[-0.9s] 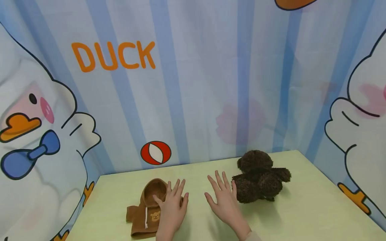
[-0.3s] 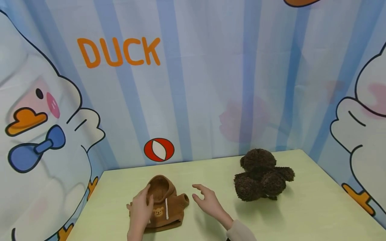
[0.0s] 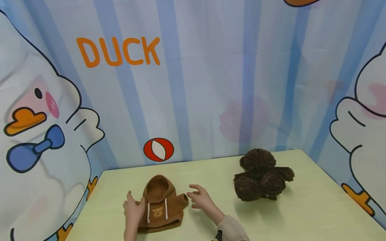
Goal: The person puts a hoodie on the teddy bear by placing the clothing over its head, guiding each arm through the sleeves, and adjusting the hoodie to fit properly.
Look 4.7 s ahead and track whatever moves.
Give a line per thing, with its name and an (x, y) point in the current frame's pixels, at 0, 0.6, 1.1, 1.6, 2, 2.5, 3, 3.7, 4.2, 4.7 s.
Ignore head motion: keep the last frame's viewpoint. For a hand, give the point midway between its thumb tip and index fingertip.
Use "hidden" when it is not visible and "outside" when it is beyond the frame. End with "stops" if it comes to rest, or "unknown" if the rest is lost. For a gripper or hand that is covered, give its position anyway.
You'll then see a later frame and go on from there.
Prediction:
small brown hoodie: (159, 206) (160, 207) (170, 206) (183, 195) (207, 173) (247, 153) (261, 159) (255, 163) (217, 178) (217, 186)
dark brown teddy bear: (261, 176) (261, 176) (261, 176) (261, 176) (261, 176) (261, 176) (261, 176) (261, 188) (212, 208) (224, 216)
left hand: (140, 189) (135, 194) (156, 201) (165, 185) (183, 165) (218, 146) (233, 155) (231, 164) (201, 174) (200, 181)
right hand: (188, 184) (186, 186) (186, 190) (198, 179) (221, 159) (258, 134) unknown

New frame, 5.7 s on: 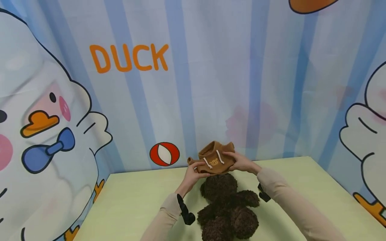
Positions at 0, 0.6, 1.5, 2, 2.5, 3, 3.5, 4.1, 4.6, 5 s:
small brown hoodie: (214, 159) (215, 168) (210, 161) (192, 169) (194, 170) (196, 171) (213, 163) (218, 163) (216, 163) (219, 166)
left hand: (205, 164) (202, 169) (201, 161) (201, 169) (205, 171) (210, 170) (212, 170) (214, 171) (207, 162) (204, 164)
right hand: (223, 158) (226, 165) (224, 158) (229, 162) (230, 161) (229, 161) (226, 164) (228, 168) (224, 165) (227, 172)

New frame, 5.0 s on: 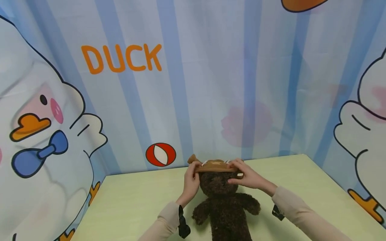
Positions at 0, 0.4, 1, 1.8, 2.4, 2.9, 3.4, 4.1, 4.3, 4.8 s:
small brown hoodie: (215, 166) (217, 168) (217, 168) (219, 169) (218, 174) (215, 174) stops
left hand: (200, 164) (207, 172) (201, 168) (204, 172) (202, 174) (201, 180) (203, 175) (200, 179) (201, 185) (203, 183)
right hand: (223, 171) (224, 177) (229, 175) (229, 169) (229, 174) (231, 180) (228, 176) (229, 181) stops

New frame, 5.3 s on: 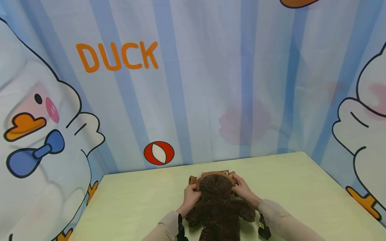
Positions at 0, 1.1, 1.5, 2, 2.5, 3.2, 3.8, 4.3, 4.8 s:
left hand: (200, 187) (201, 183) (202, 179) (208, 182) (204, 188) (210, 184) (202, 185) stops

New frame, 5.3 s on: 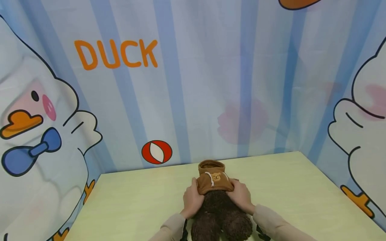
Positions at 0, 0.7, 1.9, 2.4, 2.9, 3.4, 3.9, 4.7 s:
small brown hoodie: (214, 178) (212, 178) (211, 180) (212, 182) (214, 180) (213, 183) (215, 183) (219, 186)
dark brown teddy bear: (220, 213) (218, 212) (206, 211) (212, 214) (208, 215) (213, 214) (220, 214) (219, 214)
left hand: (200, 183) (201, 181) (197, 184) (198, 185) (200, 184) (201, 184) (204, 178) (211, 182)

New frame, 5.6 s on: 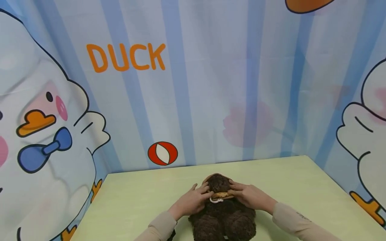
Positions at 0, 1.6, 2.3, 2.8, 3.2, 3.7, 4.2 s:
small brown hoodie: (221, 195) hidden (218, 175) (214, 178) (216, 182) stops

